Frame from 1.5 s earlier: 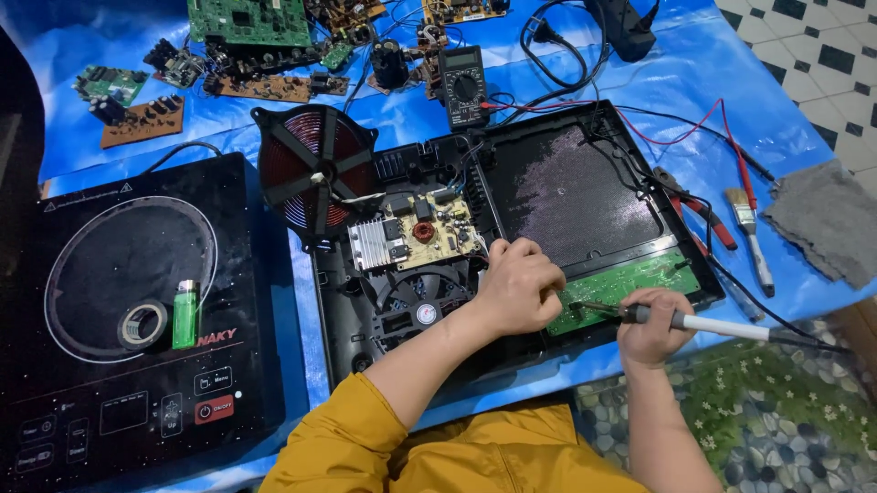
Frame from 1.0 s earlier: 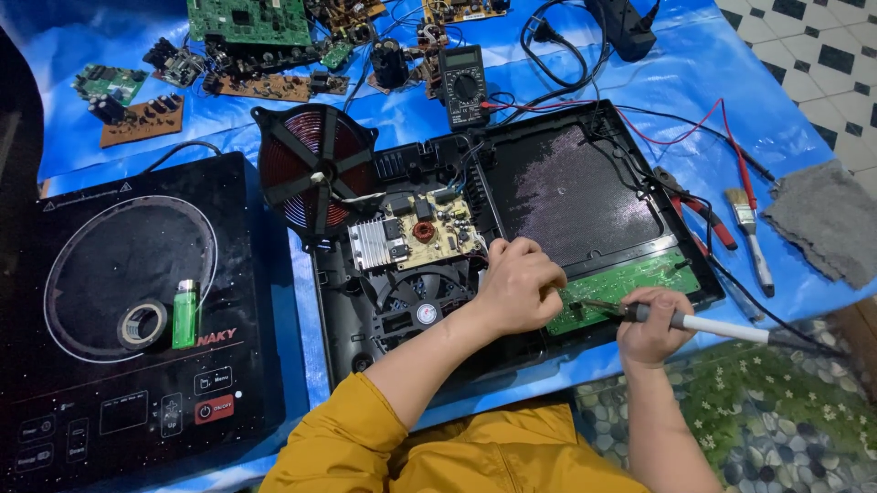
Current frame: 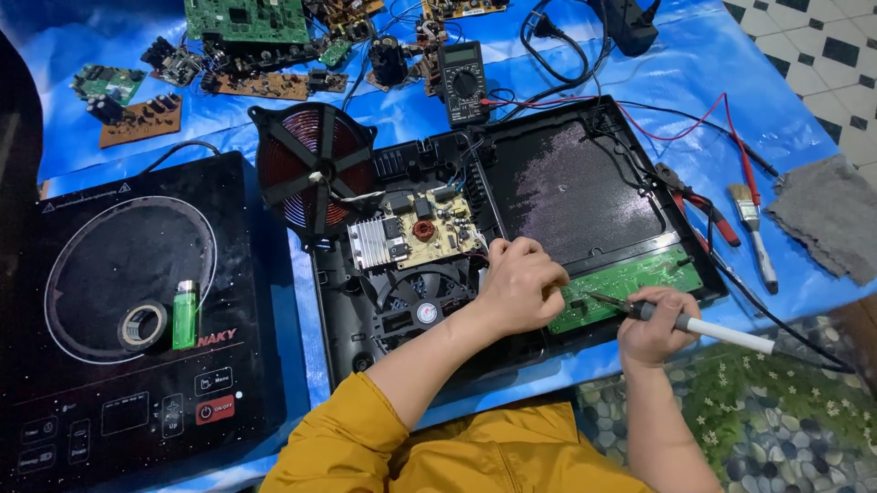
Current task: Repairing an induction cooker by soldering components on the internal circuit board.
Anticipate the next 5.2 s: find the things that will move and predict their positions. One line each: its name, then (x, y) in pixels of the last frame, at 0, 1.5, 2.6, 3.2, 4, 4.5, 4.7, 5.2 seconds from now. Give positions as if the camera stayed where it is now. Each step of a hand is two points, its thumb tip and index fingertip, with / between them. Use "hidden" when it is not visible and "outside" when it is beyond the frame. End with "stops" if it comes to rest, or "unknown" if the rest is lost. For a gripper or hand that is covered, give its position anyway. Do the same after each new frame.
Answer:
soldering iron with white handle: (682, 322) (695, 325) (696, 326) (691, 323) (687, 320) (705, 326) stops
right hand: (681, 292)/(658, 304) (692, 295)/(668, 310) (694, 294)/(670, 307) (685, 292)/(667, 305) (676, 287)/(659, 302) (707, 294)/(680, 308) (700, 290)/(676, 305) (699, 290)/(679, 304)

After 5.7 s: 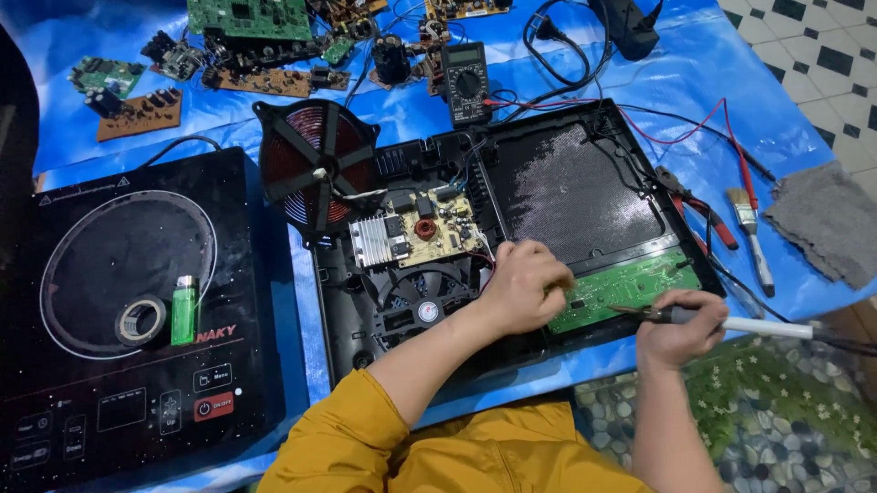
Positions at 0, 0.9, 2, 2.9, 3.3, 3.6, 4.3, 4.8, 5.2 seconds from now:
soldering iron with white handle: (713, 320) (670, 324) (671, 321) (669, 320) (662, 320) stops
left hand: (554, 288)/(565, 288) (549, 284)/(555, 284) (552, 288)/(555, 291) (550, 290)/(553, 293) (548, 291)/(549, 293) stops
right hand: (726, 305)/(690, 306) (663, 295)/(639, 307) (672, 300)/(640, 308) (678, 303)/(637, 308) (662, 304)/(627, 309) (658, 308)/(623, 308) (644, 307)/(617, 310) (641, 306)/(616, 309) (655, 305)/(623, 308)

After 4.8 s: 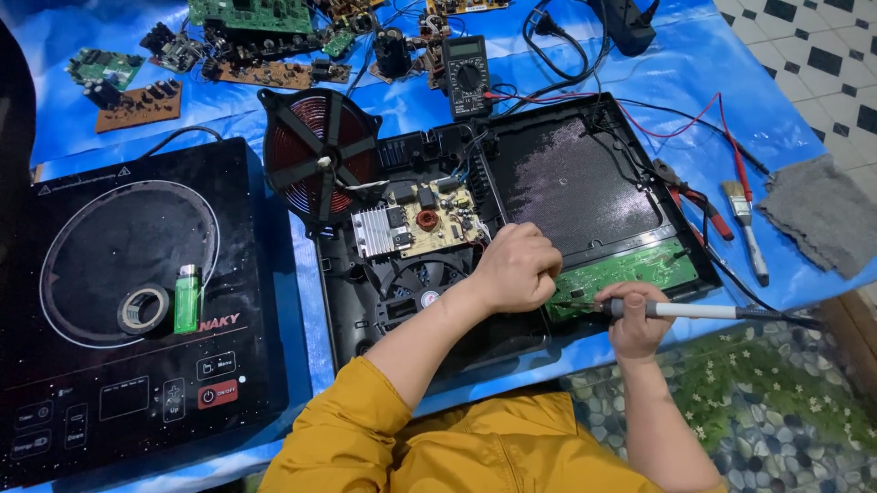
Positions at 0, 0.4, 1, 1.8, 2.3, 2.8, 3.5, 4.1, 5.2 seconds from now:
soldering iron with white handle: (651, 310) (656, 308) (660, 307) (671, 311) (671, 311) (681, 315) (685, 316) stops
left hand: (543, 272)/(546, 276) (543, 274)/(546, 278) (545, 279)/(551, 282) (552, 282)/(558, 283) (553, 285)/(560, 284) stops
right hand: (639, 294)/(614, 298) (653, 293)/(621, 297) (659, 292)/(627, 298) (674, 293)/(636, 302) (672, 291)/(637, 301) (687, 295)/(649, 305) (691, 294)/(655, 304) stops

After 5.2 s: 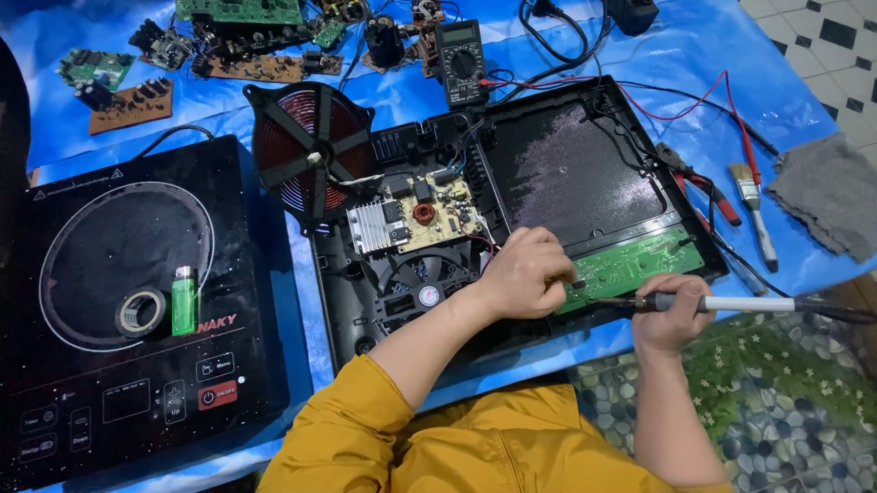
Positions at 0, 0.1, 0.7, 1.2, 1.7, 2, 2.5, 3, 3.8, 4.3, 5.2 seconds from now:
right hand: (703, 280)/(668, 295) (703, 281)/(667, 295) (710, 280)/(673, 293) (707, 279)/(671, 292) (711, 280)/(674, 291) (709, 279)/(673, 290) (702, 278)/(667, 289) (704, 278)/(668, 290) (707, 284)/(680, 292) (706, 284)/(679, 291) (696, 283)/(687, 289)

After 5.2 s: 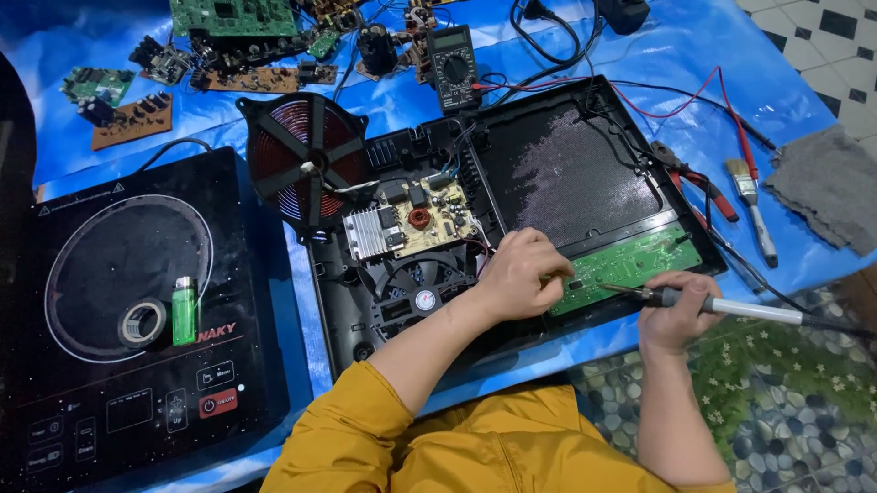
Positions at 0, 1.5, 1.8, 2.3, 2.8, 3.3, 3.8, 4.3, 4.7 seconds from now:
soldering iron with white handle: (704, 303) (713, 304) (709, 305) (711, 307) (714, 309) (707, 302) (707, 302) (722, 307) (718, 306)
left hand: (554, 276)/(565, 277) (556, 278)/(569, 277) (563, 281)/(571, 277) (563, 283)/(568, 280) (574, 280)/(579, 277) (572, 267)/(583, 267) (568, 266)/(582, 261) (575, 269)/(587, 264) (576, 269)/(588, 263)
right hand: (694, 281)/(686, 287) (707, 282)/(698, 286) (713, 280)/(681, 291) (724, 286)/(684, 289) (725, 285)/(684, 291) (716, 280)/(679, 287) (713, 276)/(680, 284) (719, 282)/(695, 294) (711, 280)/(695, 293)

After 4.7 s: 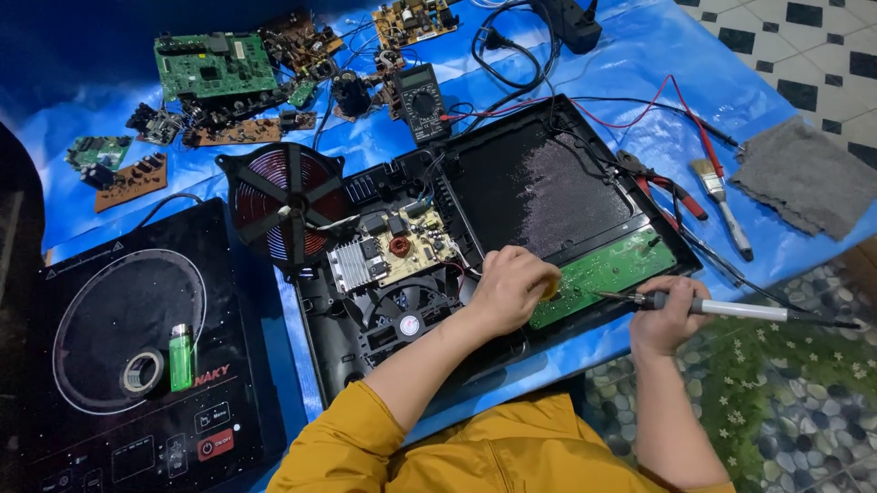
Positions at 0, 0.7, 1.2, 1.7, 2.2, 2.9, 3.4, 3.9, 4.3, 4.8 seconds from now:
soldering iron with white handle: (695, 305) (701, 308) (704, 305) (709, 304) (712, 302) (732, 298) (734, 291) stops
left hand: (548, 282)/(559, 275) (555, 279)/(566, 271) (555, 285)/(563, 283) (559, 287)/(565, 287) (561, 286)/(566, 283) (562, 286)/(567, 284) (590, 275)/(593, 268) stops
right hand: (685, 280)/(672, 294) (693, 279)/(680, 295) (691, 284)/(689, 285) (697, 283)/(705, 281) (701, 281)/(708, 282) (732, 275)/(731, 277) (750, 270)/(717, 272) (746, 266)/(726, 269) (748, 270)/(748, 277) (740, 267)/(739, 270)

